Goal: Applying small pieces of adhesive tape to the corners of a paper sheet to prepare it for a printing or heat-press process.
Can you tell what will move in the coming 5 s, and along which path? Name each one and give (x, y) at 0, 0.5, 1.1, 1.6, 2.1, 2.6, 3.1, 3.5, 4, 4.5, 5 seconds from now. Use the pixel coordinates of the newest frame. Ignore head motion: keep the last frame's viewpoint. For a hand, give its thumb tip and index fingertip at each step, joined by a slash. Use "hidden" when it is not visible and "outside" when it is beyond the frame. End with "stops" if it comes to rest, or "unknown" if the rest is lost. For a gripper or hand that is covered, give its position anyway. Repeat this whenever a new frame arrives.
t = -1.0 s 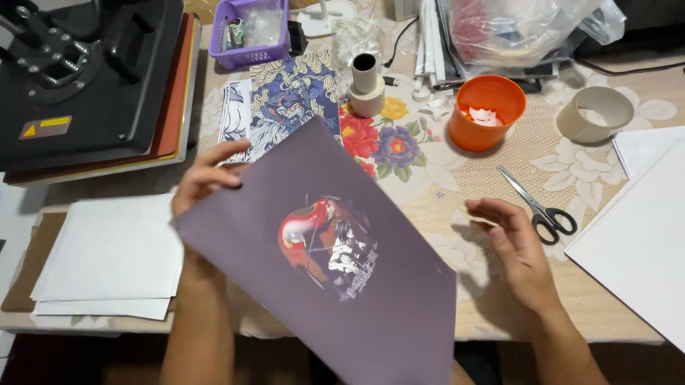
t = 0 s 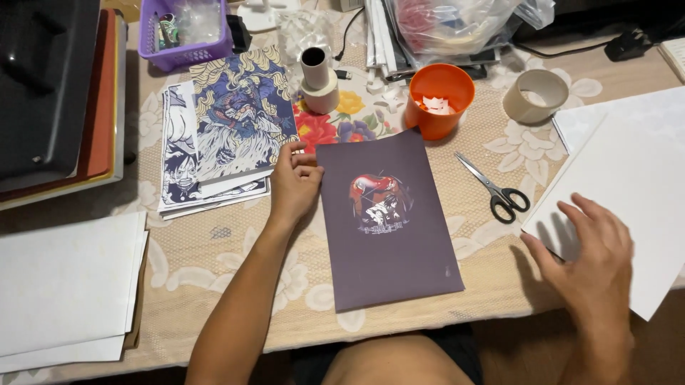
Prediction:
purple printed sheet with white back: (387, 221) (382, 219) (434, 248) (434, 248) (434, 248) (434, 248) (420, 91) (446, 173) (396, 235) (386, 229) (385, 229)
stiff white blank board: (619, 198) (632, 202) outside (441, 250) (371, 224) (369, 230) (415, 234) hidden hidden hidden hidden
left hand: (319, 167)/(308, 148) (311, 164)/(296, 143) (322, 156)/(300, 134) (377, 218)/(371, 194) (335, 202)/(302, 180) (338, 202)/(312, 188) (426, 254)/(398, 200) (343, 250)/(348, 258) (338, 181)/(333, 162) (313, 159)/(313, 151) (315, 158)/(317, 153)
right hand: (526, 238)/(561, 210) (566, 264)/(585, 247) outside/(676, 185) (404, 120)/(395, 110) (434, 203)/(441, 174) (419, 197)/(429, 169) (446, 194)/(455, 164) (390, 311)/(415, 266) (432, 171)/(443, 134) (414, 165)/(426, 122) (418, 157)/(423, 131)

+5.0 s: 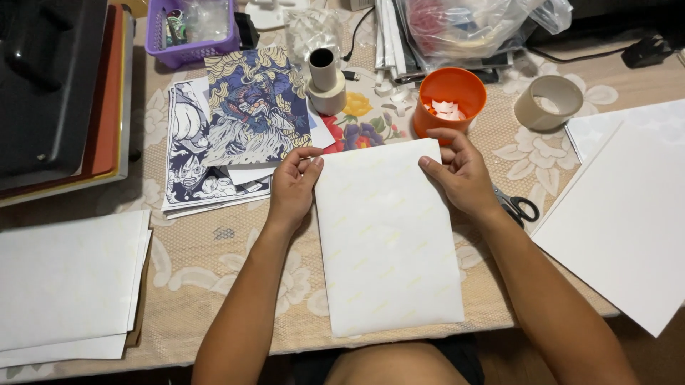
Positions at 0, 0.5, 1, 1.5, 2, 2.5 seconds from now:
left hand: (318, 160)/(321, 155) (319, 168)/(318, 153) (318, 167)/(318, 154) (319, 171)/(323, 162) (314, 174)/(310, 163) (313, 175)/(308, 166)
right hand: (423, 162)/(429, 135) (426, 162)/(430, 139) (422, 166)/(428, 143) (435, 148)/(449, 131) (453, 113)/(447, 109) (450, 98)/(438, 100)

